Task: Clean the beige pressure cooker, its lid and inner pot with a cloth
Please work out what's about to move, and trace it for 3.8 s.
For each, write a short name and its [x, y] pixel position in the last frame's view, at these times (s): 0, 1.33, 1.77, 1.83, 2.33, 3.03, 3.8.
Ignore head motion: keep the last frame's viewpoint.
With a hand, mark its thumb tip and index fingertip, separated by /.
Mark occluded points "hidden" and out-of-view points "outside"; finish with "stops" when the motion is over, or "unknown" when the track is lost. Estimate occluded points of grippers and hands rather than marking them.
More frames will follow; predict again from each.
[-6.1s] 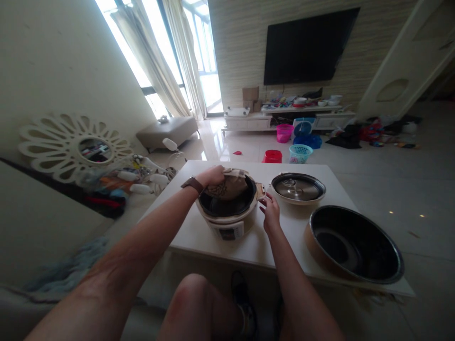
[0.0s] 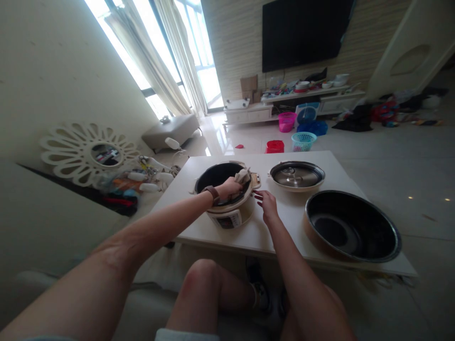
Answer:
beige patterned cloth: [242, 179] [215, 171] [227, 181] [234, 181] [243, 184] [217, 190] [218, 197]
left hand: [242, 191]/[244, 186] [211, 167]/[211, 166] [231, 174]/[231, 173] [239, 178]/[238, 176] [238, 193]/[238, 190] [215, 190]/[214, 194] [216, 198]/[217, 197]

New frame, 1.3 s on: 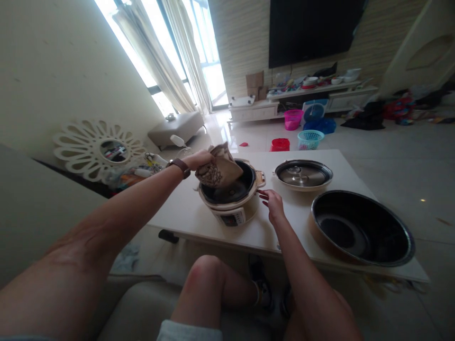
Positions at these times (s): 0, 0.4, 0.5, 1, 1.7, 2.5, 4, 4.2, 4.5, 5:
beige patterned cloth: [220, 169] [232, 179] [239, 179] [248, 182] [221, 188] [223, 195] hidden hidden [268, 222] [365, 263]
left hand: [216, 165]/[216, 163] [236, 172]/[236, 171] [244, 177]/[243, 175] [243, 191]/[242, 189] [220, 188]/[218, 191] [220, 196]/[221, 195] unknown
right hand: [265, 191]/[262, 192] [265, 191]/[261, 192] [265, 191]/[261, 193] [264, 191]/[261, 192] [265, 192]/[262, 193] [265, 192]/[261, 193] [274, 185]/[272, 185] [280, 186]/[269, 186] [292, 220]/[281, 213] [401, 270]/[381, 254]

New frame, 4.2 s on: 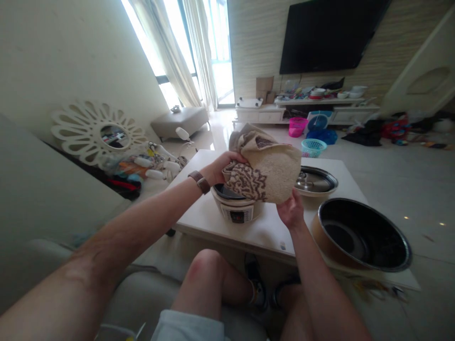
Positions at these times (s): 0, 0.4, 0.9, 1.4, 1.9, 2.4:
beige patterned cloth: hidden [282, 220] [373, 263] [417, 282] [314, 175] [260, 158]
right hand: [293, 187]/[281, 186] [306, 220]/[293, 213] [408, 270]/[389, 256] outside/[441, 267] [316, 174]/[320, 169] [261, 153]/[262, 151]

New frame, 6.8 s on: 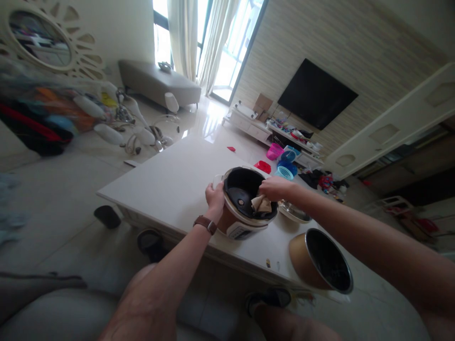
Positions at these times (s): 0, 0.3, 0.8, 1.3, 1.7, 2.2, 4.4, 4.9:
beige patterned cloth: [262, 203] [248, 186] [253, 192] [257, 198] [260, 202] [257, 204] [253, 207] [244, 187]
right hand: [268, 198]/[267, 200] [250, 188]/[243, 192] unknown

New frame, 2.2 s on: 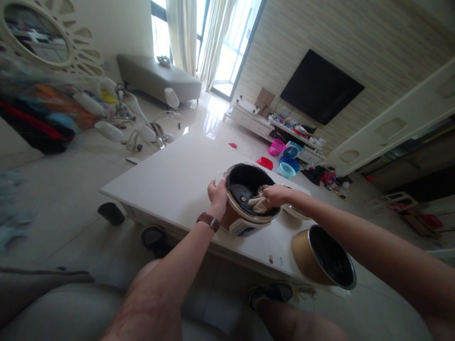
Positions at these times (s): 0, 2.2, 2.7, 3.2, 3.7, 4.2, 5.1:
beige patterned cloth: [260, 201] [256, 204] [246, 183] [253, 199] [246, 177] [244, 195] [250, 200]
right hand: [268, 206]/[266, 205] [264, 206]/[261, 203] [256, 188]/[253, 191] [262, 204]/[259, 205] [258, 179]/[252, 179] [248, 203]/[247, 204] [248, 209]/[247, 207]

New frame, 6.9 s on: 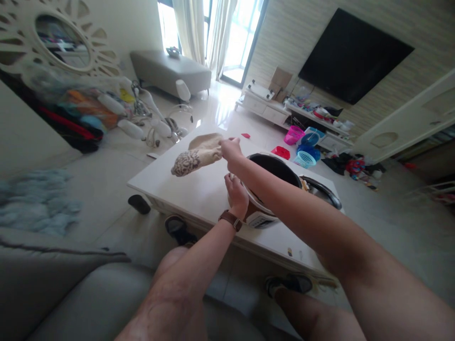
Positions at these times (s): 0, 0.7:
beige patterned cloth: [199, 154] [210, 185]
right hand: [217, 142]/[222, 134] [308, 211]/[306, 203]

